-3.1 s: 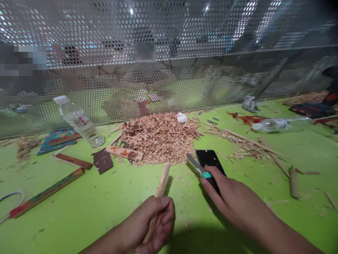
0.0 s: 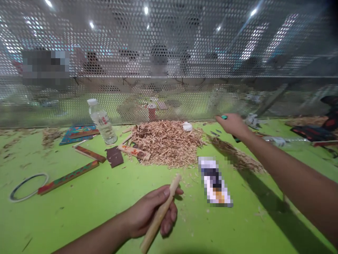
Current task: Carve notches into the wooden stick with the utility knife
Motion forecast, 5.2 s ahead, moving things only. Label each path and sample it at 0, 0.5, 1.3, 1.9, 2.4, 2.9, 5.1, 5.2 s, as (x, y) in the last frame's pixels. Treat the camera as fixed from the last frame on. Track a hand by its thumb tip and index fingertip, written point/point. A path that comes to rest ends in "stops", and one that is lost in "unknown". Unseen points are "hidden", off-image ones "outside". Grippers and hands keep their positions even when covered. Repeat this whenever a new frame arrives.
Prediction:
pale wooden stick: (161, 214) (163, 215) (164, 209) (167, 199) (168, 202) stops
black and teal utility knife: (218, 149) (194, 187) (189, 194) (189, 198) (189, 210) (195, 194) (188, 210) (189, 211)
left hand: (169, 188)/(180, 194) (170, 195)/(177, 196) (170, 188)/(180, 207) (186, 204)/(181, 207) (184, 201)/(183, 218) (184, 200)/(186, 214) (186, 207)/(184, 204) (187, 208)/(184, 205)

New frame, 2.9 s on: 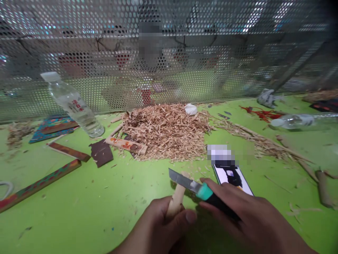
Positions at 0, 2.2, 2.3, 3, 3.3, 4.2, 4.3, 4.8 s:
black and teal utility knife: (207, 195) (199, 216) (200, 217) (200, 214) (214, 191) (206, 195) stops
left hand: (197, 213)/(198, 227) (202, 225)/(195, 214) (203, 227)/(195, 216) (199, 216)/(199, 238) (194, 206)/(198, 223) (171, 186)/(191, 217) (171, 186)/(191, 217) (172, 189)/(188, 218)
right hand: (204, 201)/(197, 195) (198, 225)/(187, 206) (199, 228)/(186, 210) (196, 224)/(187, 210) (213, 203)/(203, 184) (203, 200)/(196, 203) (203, 202)/(196, 206) (199, 201)/(193, 208)

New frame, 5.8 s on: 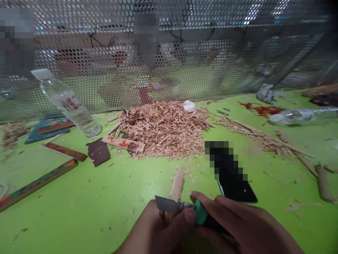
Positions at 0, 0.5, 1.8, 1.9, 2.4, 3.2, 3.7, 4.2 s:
pale wooden stick: (171, 215) (169, 212) (163, 204) (161, 201) (200, 231) hidden hidden (194, 225)
black and teal utility knife: (202, 214) (212, 185) (211, 177) (216, 179) (215, 191) (233, 216) (236, 223) (230, 189)
left hand: (194, 207)/(194, 239) (197, 216)/(198, 224) (184, 192)/(189, 215) (182, 190)/(188, 213) (192, 229)/(207, 206) (176, 231)/(201, 206) (181, 230)/(196, 215) (178, 213)/(190, 193)
right hand: (199, 222)/(190, 200) (211, 195)/(202, 177) (202, 185)/(198, 178) (198, 191)/(199, 190) (206, 193)/(194, 197) (217, 229)/(190, 203) (225, 234)/(182, 210) (212, 168)/(200, 166)

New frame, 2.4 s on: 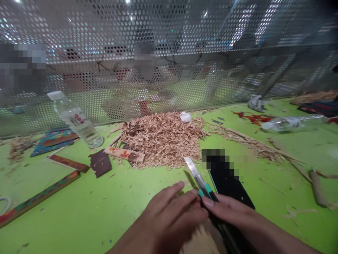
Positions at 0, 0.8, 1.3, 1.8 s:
pale wooden stick: (200, 241) hidden hidden (194, 235)
black and teal utility knife: (210, 198) (227, 222) (229, 228) (225, 197)
left hand: (192, 239)/(206, 215) (177, 245)/(200, 215) (182, 243)/(192, 220) (178, 223)/(189, 202)
right hand: (201, 200)/(192, 206) (212, 234)/(188, 211) (219, 239)/(181, 219) (207, 176)/(197, 175)

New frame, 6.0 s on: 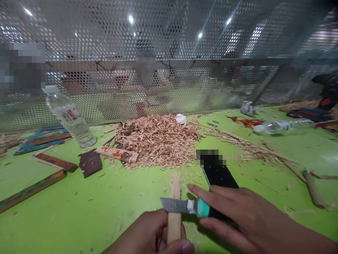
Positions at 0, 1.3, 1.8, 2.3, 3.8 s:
pale wooden stick: (174, 223) (174, 224) (170, 218) (165, 212) (172, 215)
black and teal utility knife: (205, 209) (204, 203) (213, 173) (215, 180) (213, 187)
left hand: (198, 246)/(183, 245) (194, 237)/(181, 243) unknown
right hand: (204, 215)/(187, 189) (203, 213)/(186, 185) (213, 176)/(202, 160) (215, 183)/(202, 169) (214, 190)/(200, 175)

